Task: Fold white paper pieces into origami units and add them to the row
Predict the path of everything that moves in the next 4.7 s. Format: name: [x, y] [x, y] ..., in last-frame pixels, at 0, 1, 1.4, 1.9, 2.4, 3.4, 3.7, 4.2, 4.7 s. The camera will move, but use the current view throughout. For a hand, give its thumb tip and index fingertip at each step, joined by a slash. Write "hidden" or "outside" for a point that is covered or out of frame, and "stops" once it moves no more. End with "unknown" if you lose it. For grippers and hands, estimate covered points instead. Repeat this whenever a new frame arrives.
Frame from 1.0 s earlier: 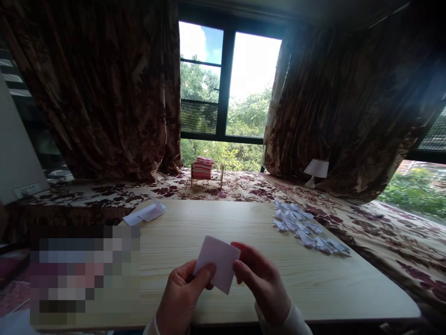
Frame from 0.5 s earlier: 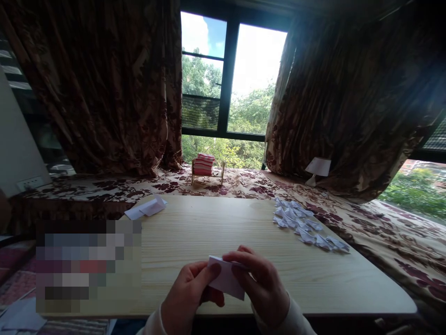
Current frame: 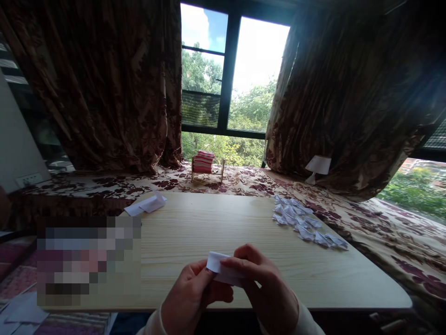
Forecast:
white folded paper piece: [223, 268] [226, 266] [227, 267] [229, 261] [233, 256] [227, 257] [229, 259] [229, 267] [229, 259]
left hand: [224, 260]/[231, 272] [223, 268]/[235, 268] [226, 264]/[231, 264] [227, 262]/[231, 260] [225, 260]/[226, 257] [227, 260]/[219, 248] [224, 252]/[221, 247] [230, 253]/[237, 271] [226, 250]/[240, 260]
right hand: [238, 272]/[219, 261] [238, 270]/[219, 266] [237, 269]/[223, 253] [241, 253]/[236, 255] [244, 243]/[238, 256] [233, 238]/[230, 250] [233, 240]/[232, 252] [231, 244]/[231, 258] [241, 237]/[239, 254]

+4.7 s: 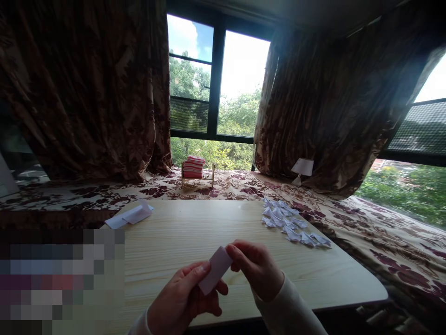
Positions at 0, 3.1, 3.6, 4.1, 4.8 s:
white folded paper piece: [215, 270] hidden [173, 292] [213, 273] [222, 277]
right hand: [226, 246]/[226, 264] [258, 334]/outside [288, 279]/[296, 300] [227, 259]/[215, 254] [228, 257]/[226, 250]

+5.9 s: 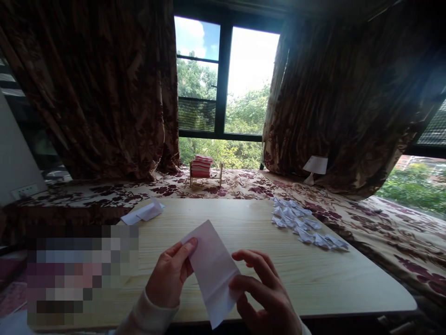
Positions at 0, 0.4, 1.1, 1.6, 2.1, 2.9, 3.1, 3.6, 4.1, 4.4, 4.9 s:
white folded paper piece: [213, 272] [209, 262] [217, 285] [217, 275] [217, 279] [213, 275] [214, 282] [213, 284] [213, 281] [213, 281] [214, 285]
left hand: [201, 241]/[202, 242] [205, 240]/[205, 240] [218, 278]/[226, 280] [215, 309]/[225, 286] [206, 319]/[225, 288] [207, 321]/[225, 286] [203, 318]/[218, 282] [200, 318]/[217, 283] [199, 319]/[219, 284] [198, 319]/[220, 285] [210, 294]/[221, 279]
right hand: [244, 288]/[231, 290] [231, 283]/[227, 285] [232, 262]/[229, 251] [236, 264]/[234, 267] [236, 268]/[228, 264] [224, 284]/[214, 284] [226, 287]/[218, 289] [228, 287]/[222, 292] [225, 288]/[220, 294] [225, 290]/[220, 297] [230, 303]/[218, 296]

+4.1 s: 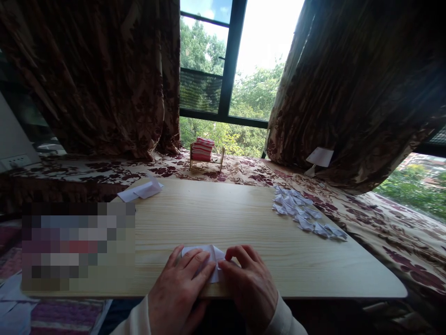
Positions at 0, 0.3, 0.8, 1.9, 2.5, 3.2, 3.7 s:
white folded paper piece: [213, 262] [212, 261] [214, 265] [227, 276] stops
left hand: [196, 296]/[219, 265] [196, 295]/[220, 265] [210, 274]/[222, 260] [215, 289]/[226, 268] [214, 293]/[224, 266] [208, 293]/[224, 268] [221, 296]/[225, 264]
right hand: [225, 269]/[219, 274] [224, 271]/[219, 276] [229, 283]/[217, 275] [257, 264]/[234, 253] [235, 268]/[233, 271] [230, 253]/[226, 251] [237, 265]/[227, 263]

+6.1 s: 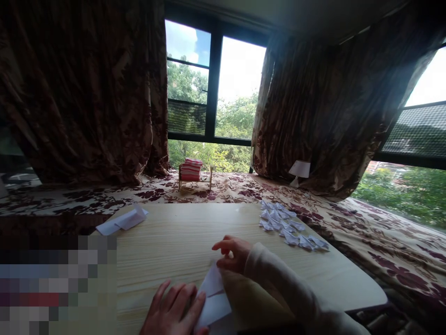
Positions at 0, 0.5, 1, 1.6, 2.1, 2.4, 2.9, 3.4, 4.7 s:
white folded paper piece: [213, 296] [199, 310] [201, 310] [193, 292] [190, 286] [191, 279] [205, 299] [205, 296] [202, 296]
left hand: [203, 324]/[206, 295] [195, 284]/[200, 282] [196, 273]/[197, 290] [192, 268]/[194, 275] [188, 265]/[194, 269] [191, 271]/[196, 264] [193, 275]/[201, 265] [191, 270]/[198, 269] [196, 277]/[196, 274]
right hand: [223, 262]/[215, 251] [211, 276]/[208, 276] [203, 268]/[198, 271] [192, 277]/[185, 276] [190, 280]/[186, 273] [194, 279]/[187, 274] [201, 265]/[208, 281] [202, 261]/[205, 277] [203, 263]/[201, 278]

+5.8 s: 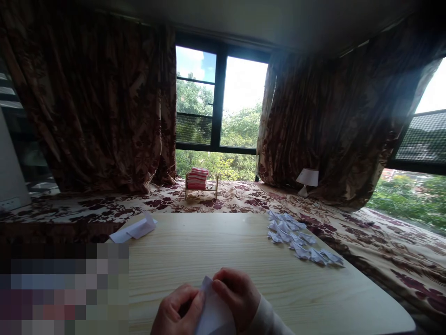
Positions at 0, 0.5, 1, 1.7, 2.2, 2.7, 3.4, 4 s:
white folded paper piece: [213, 310] [207, 317] [204, 293] [208, 289] [224, 318] [220, 326] [215, 333] [213, 330]
left hand: [207, 290]/[208, 308] [204, 278]/[205, 287] [193, 268]/[191, 264] [192, 308]/[192, 320] outside outside outside unknown
right hand: [211, 281]/[214, 293] [209, 283]/[211, 294] [225, 278]/[223, 280] [209, 329]/[203, 330] [228, 303]/[214, 279] [224, 321]/[215, 302] [217, 320]/[219, 325] [222, 334]/[223, 334]

